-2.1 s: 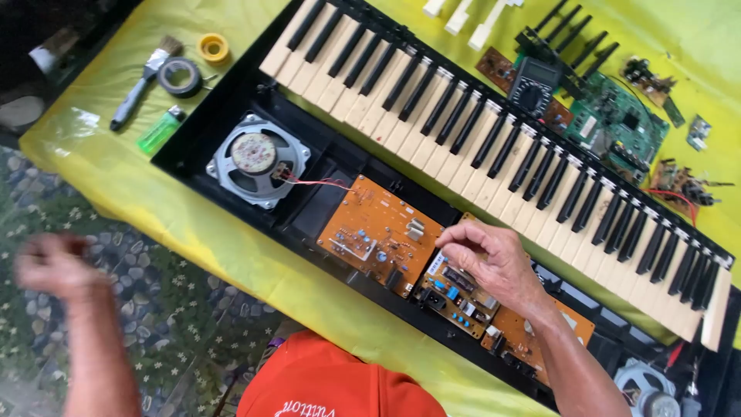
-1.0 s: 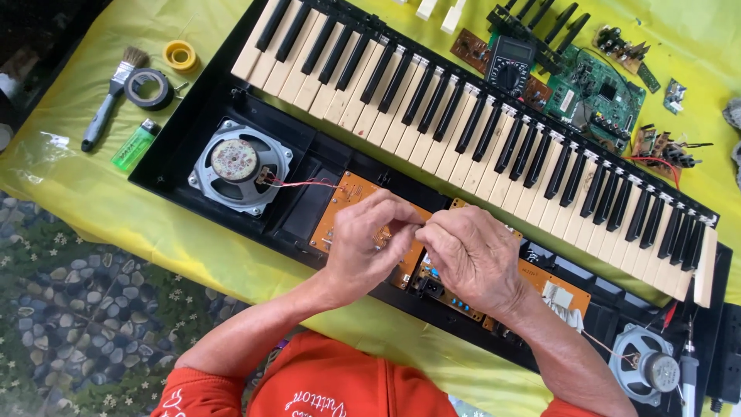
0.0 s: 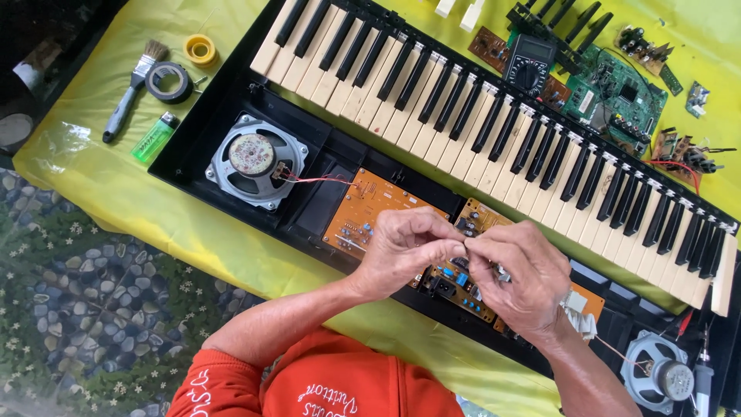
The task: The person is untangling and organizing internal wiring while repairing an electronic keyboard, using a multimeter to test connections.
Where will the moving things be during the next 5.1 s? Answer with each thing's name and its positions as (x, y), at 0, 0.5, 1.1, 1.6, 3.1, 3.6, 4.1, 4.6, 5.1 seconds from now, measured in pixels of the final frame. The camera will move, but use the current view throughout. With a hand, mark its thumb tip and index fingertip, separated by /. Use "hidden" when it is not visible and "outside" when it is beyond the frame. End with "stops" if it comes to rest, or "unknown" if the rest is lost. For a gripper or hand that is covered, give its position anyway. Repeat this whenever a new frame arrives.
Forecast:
tangled bundle of pink wire: hidden hidden hidden hidden hidden hidden (526, 83) (460, 69) (380, 5)
left hand: (464, 248)/(465, 239) (464, 240)/(465, 235) (478, 197)/(501, 175) outside unknown
right hand: (467, 241)/(468, 243) (474, 243)/(466, 236) (544, 249)/(552, 248) (609, 347)/(615, 332) unknown

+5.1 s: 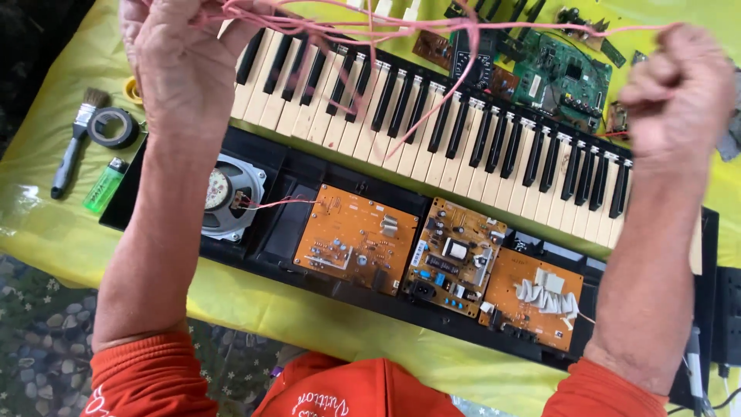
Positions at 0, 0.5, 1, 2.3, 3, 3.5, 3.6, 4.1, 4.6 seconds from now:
tangled bundle of pink wire: (295, 25) (268, 51) (321, 72) (391, 86) (372, 94) (332, 71) (341, 83) (329, 97) (346, 126)
left hand: outside (208, 3)/outside (280, 30)/outside (357, 130)/(369, 127) (356, 80)/(334, 98) (339, 84)/(343, 81) (356, 106)/(368, 84) (341, 114)/(351, 108) (356, 152)/(354, 158)
right hand: (665, 35)/(665, 39) (683, 47)/(679, 40) (552, 92)/(552, 81) (433, 65)/(430, 71) (420, 137)/(391, 79) (437, 56)/(434, 62) (409, 56)/(406, 57) (378, 105)/(362, 78) (467, 54)/(465, 47)

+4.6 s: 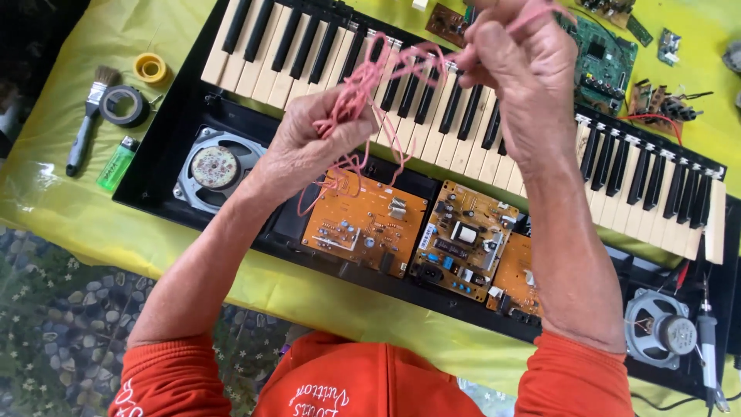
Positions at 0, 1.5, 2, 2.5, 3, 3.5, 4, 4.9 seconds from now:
tangled bundle of pink wire: (357, 98) (318, 126) (283, 107) (298, 127) (267, 115) (373, 84) (382, 101) (207, 70)
left hand: (366, 125)/(365, 132) (326, 137)/(337, 137) (303, 107)/(309, 100) (308, 138)/(315, 142) (280, 119)/(285, 125) (376, 123)/(380, 98) (389, 120)/(394, 107) (219, 32)/(219, 50)
right hand: (487, 21)/(484, 13) (457, 58)/(455, 39) (435, 130)/(430, 117) (592, 39)/(619, 23) (524, 86)/(525, 80) (386, 112)/(394, 118) (416, 98)/(424, 98) (536, 164)/(522, 164)

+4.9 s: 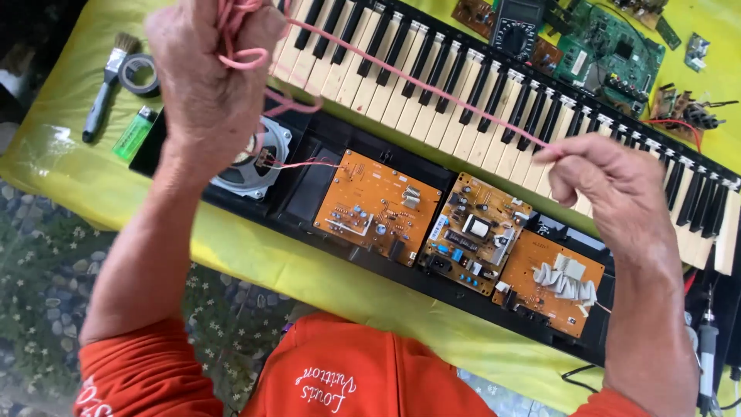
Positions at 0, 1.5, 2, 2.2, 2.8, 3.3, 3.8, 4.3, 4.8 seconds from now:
tangled bundle of pink wire: (245, 35) (261, 99) (410, 112) (396, 114) (271, 126) (302, 93) (292, 123) (303, 177) (258, 134)
left hand: outside/(261, 14) (288, 53)/(267, 26) unknown
right hand: (566, 156)/(552, 155) (531, 77)/(530, 83) (584, 226)/(585, 212) (683, 160)/(674, 164) (613, 136)/(609, 156) (617, 206)/(626, 205) (634, 188)/(632, 195) (692, 120)/(704, 134) (558, 181)/(564, 185)

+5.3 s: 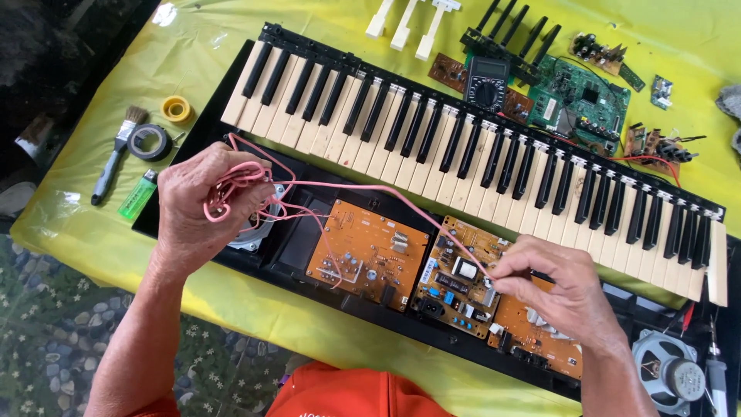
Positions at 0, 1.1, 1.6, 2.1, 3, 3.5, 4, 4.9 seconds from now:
tangled bundle of pink wire: (245, 191) (15, 135) (248, 68) (176, 19) (205, 50) (183, 73) (216, 56) (221, 45)
left hand: (276, 180)/(262, 176) (16, 90)/outside unknown
right hand: (491, 285)/(491, 278) (392, 223)/(392, 224) (293, 125)/(294, 122) (295, 122)/(300, 118) (310, 116)/(311, 115) (320, 97)/(323, 98) (319, 129)/(317, 128) (345, 136)/(343, 135)

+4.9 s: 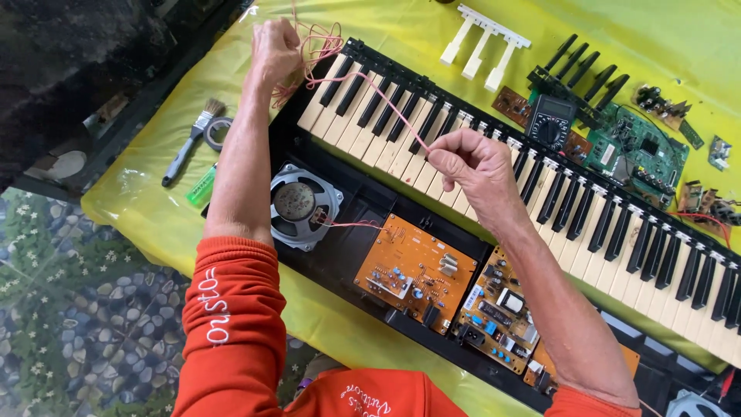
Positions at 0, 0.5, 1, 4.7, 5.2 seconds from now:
tangled bundle of pink wire: (315, 52) (308, 56) (317, 55) (295, 73) (309, 71)
left hand: (285, 56)/(298, 51) (274, 43)/(268, 40) (290, 67)/(306, 65) unknown
right hand: (433, 154)/(431, 154) (440, 160)/(438, 160) (439, 160)/(438, 159) (299, 65)/(301, 69) (317, 51)/(320, 57)

